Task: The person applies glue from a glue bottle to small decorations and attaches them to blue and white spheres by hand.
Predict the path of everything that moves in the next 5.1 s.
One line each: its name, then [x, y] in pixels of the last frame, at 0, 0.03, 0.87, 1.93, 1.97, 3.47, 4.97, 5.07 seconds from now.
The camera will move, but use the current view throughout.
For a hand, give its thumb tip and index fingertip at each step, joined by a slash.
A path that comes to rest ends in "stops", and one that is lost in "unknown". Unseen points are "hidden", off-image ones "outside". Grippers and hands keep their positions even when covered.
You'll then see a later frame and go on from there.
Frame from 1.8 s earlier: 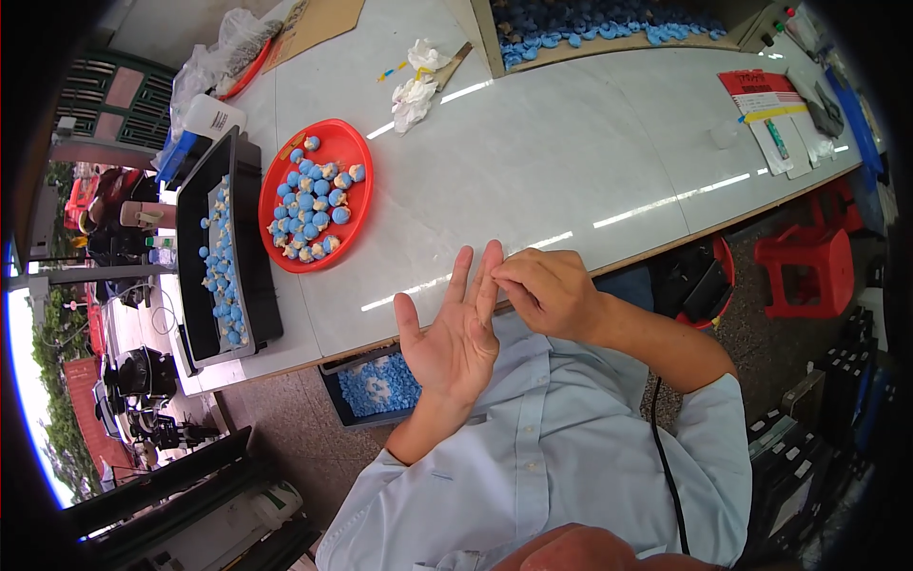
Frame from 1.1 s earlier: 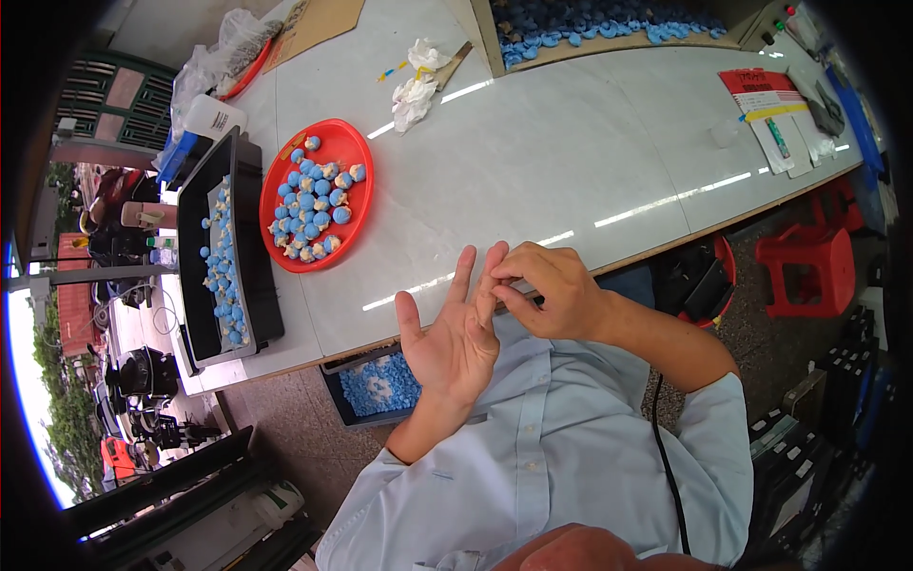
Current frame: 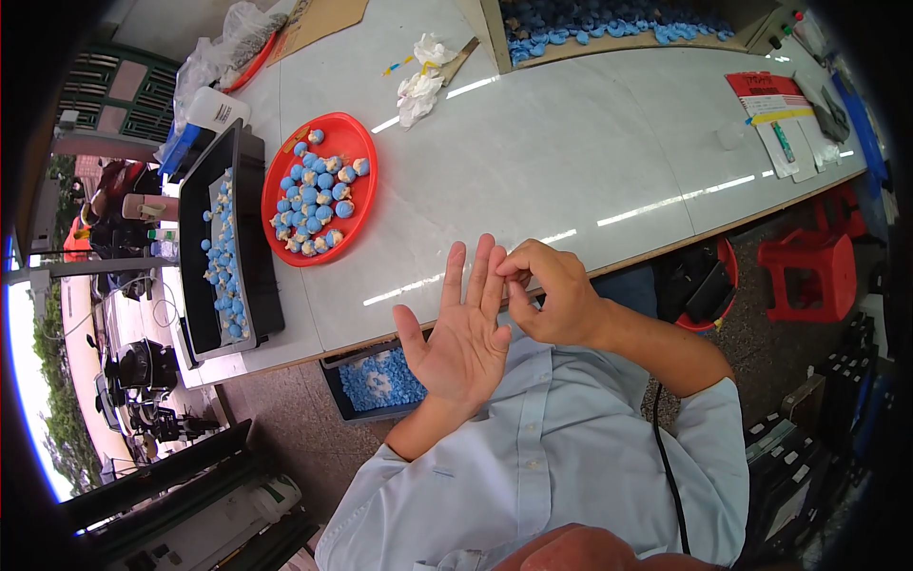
left hand: [392, 301]/[462, 240] [390, 303]/[461, 240] [425, 378]/[451, 250] [433, 393]/[437, 254] [432, 392]/[438, 253] [474, 413]/[441, 262] [390, 352]/[429, 242] unknown

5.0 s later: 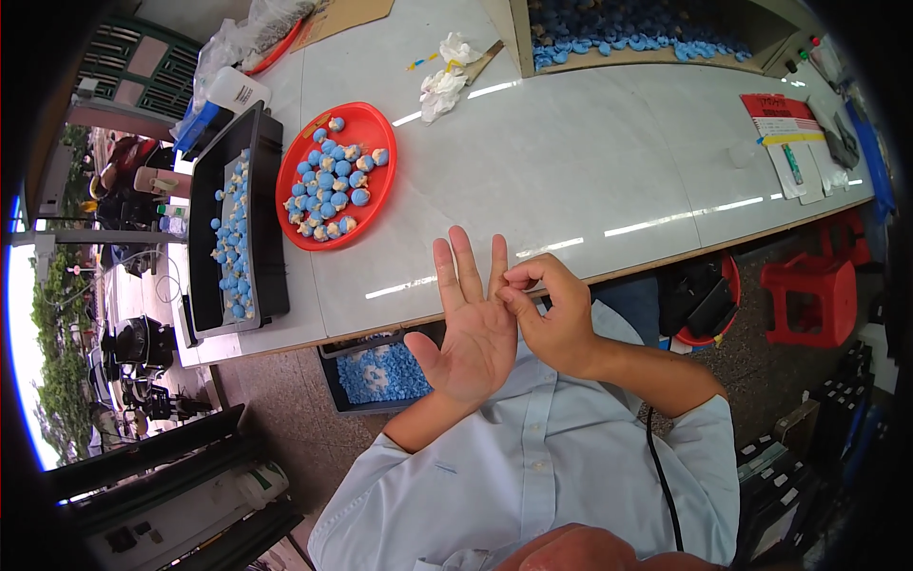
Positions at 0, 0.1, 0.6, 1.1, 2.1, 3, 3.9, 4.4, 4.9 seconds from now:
right hand: [507, 289]/[515, 275] [507, 286]/[515, 271] [506, 287]/[516, 272] [508, 283]/[518, 263] [524, 269]/[529, 256] [531, 284]/[540, 288] [535, 289]/[540, 286] stops

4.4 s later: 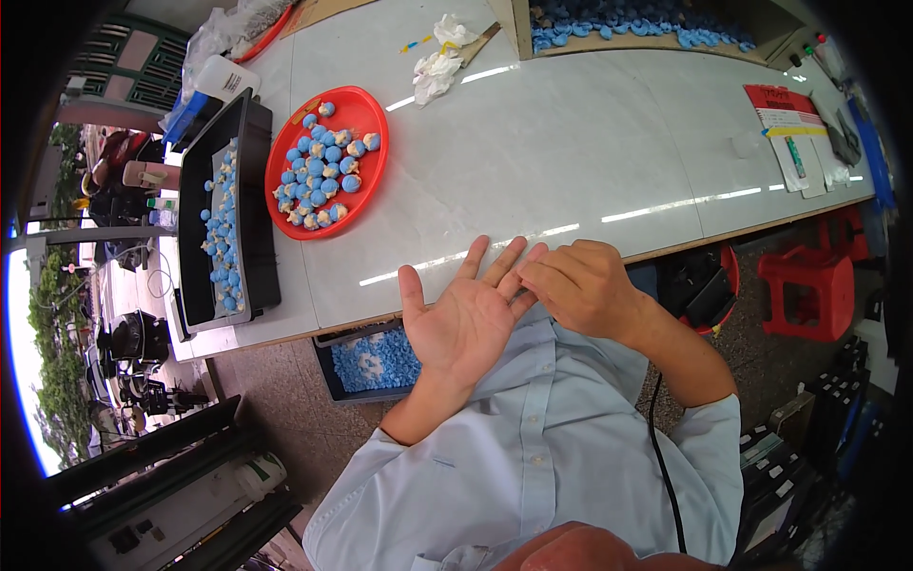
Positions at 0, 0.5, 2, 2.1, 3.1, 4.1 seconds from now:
right hand: [537, 278]/[539, 271] [537, 277]/[536, 272] [545, 289]/[552, 293] [544, 286]/[550, 292] stops

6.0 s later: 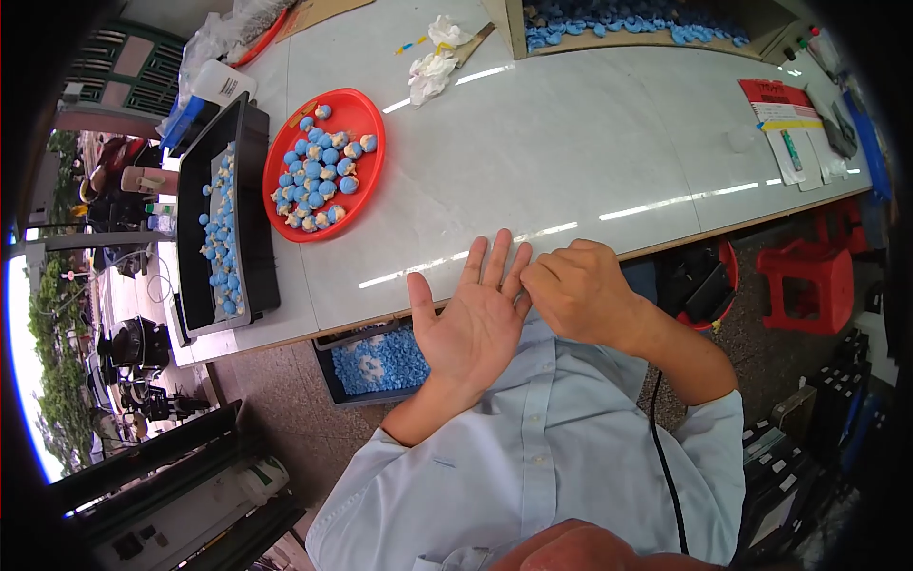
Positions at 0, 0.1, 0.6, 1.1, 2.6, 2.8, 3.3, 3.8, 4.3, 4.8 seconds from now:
left hand: [410, 267]/[488, 232] [410, 267]/[489, 233] [409, 268]/[487, 233] [411, 266]/[489, 231] [397, 276]/[471, 224] [389, 283]/[457, 232] [522, 258]/[515, 239] [461, 284]/[467, 273] [498, 261]/[498, 252] [493, 292]/[489, 275]
right hand: [536, 286]/[545, 284] [536, 279]/[544, 278] [534, 283]/[539, 285] [536, 280]/[544, 283] [517, 265]/[521, 277] [540, 253]/[538, 261] [614, 200]/[619, 167] [636, 223]/[647, 208] [614, 250]/[623, 239] [616, 300]/[617, 294]

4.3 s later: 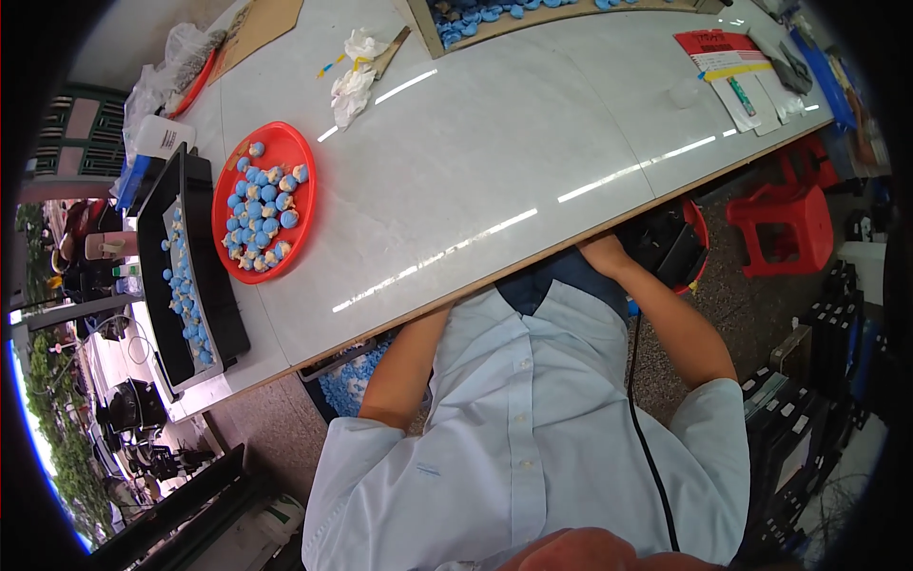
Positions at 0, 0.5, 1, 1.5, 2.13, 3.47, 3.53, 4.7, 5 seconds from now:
round red plastic plate: [265, 201] [265, 201] [265, 201] [265, 201] [265, 201] [163, 152] [156, 163] [135, 251] [284, 318]
left hand: [455, 265]/[454, 255] [455, 297]/[449, 281] [418, 357]/[408, 327] [438, 244]/[434, 198] [404, 284]/[363, 254] [234, 367]/[226, 368] [232, 368]/[225, 369] [231, 374]/[223, 379] [321, 396]/[271, 382]
right hand: [569, 231]/[577, 218] [579, 282]/[579, 275] [582, 218]/[581, 215] [509, 89]/[516, 90] [445, 171]/[430, 161] [215, 73]/[219, 68] [193, 87]/[195, 83] [167, 193]/[168, 188] [357, 273]/[337, 254]

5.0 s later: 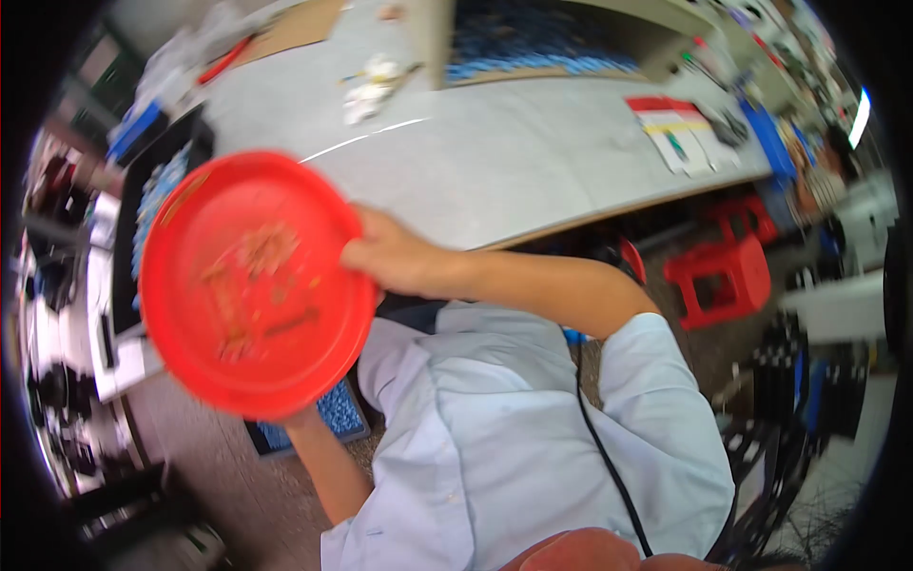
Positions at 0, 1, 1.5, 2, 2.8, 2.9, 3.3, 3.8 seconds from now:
round red plastic plate: [258, 284] [330, 487] [325, 468] [355, 482] [326, 444] [332, 446] [344, 428] [338, 433]
black bin of small blue and white spheres with white cloth: [261, 304] [261, 304] [261, 304] [261, 304] [261, 304] [261, 304] [264, 299] [284, 316]
left hand: [271, 381]/[223, 356] [356, 531]/[348, 520] [348, 519]/[342, 506] [399, 539]/[377, 528] [347, 477]/[345, 475] [354, 472]/[351, 471] [376, 447]/[372, 453] [372, 449]/[368, 455]
right hand: [339, 252]/[322, 236] [318, 317]/[305, 310] [300, 273]/[289, 273] [302, 268]/[288, 278] [333, 334]/[333, 332] [347, 319]/[347, 318] [343, 318]/[329, 307] [381, 331]/[376, 326]

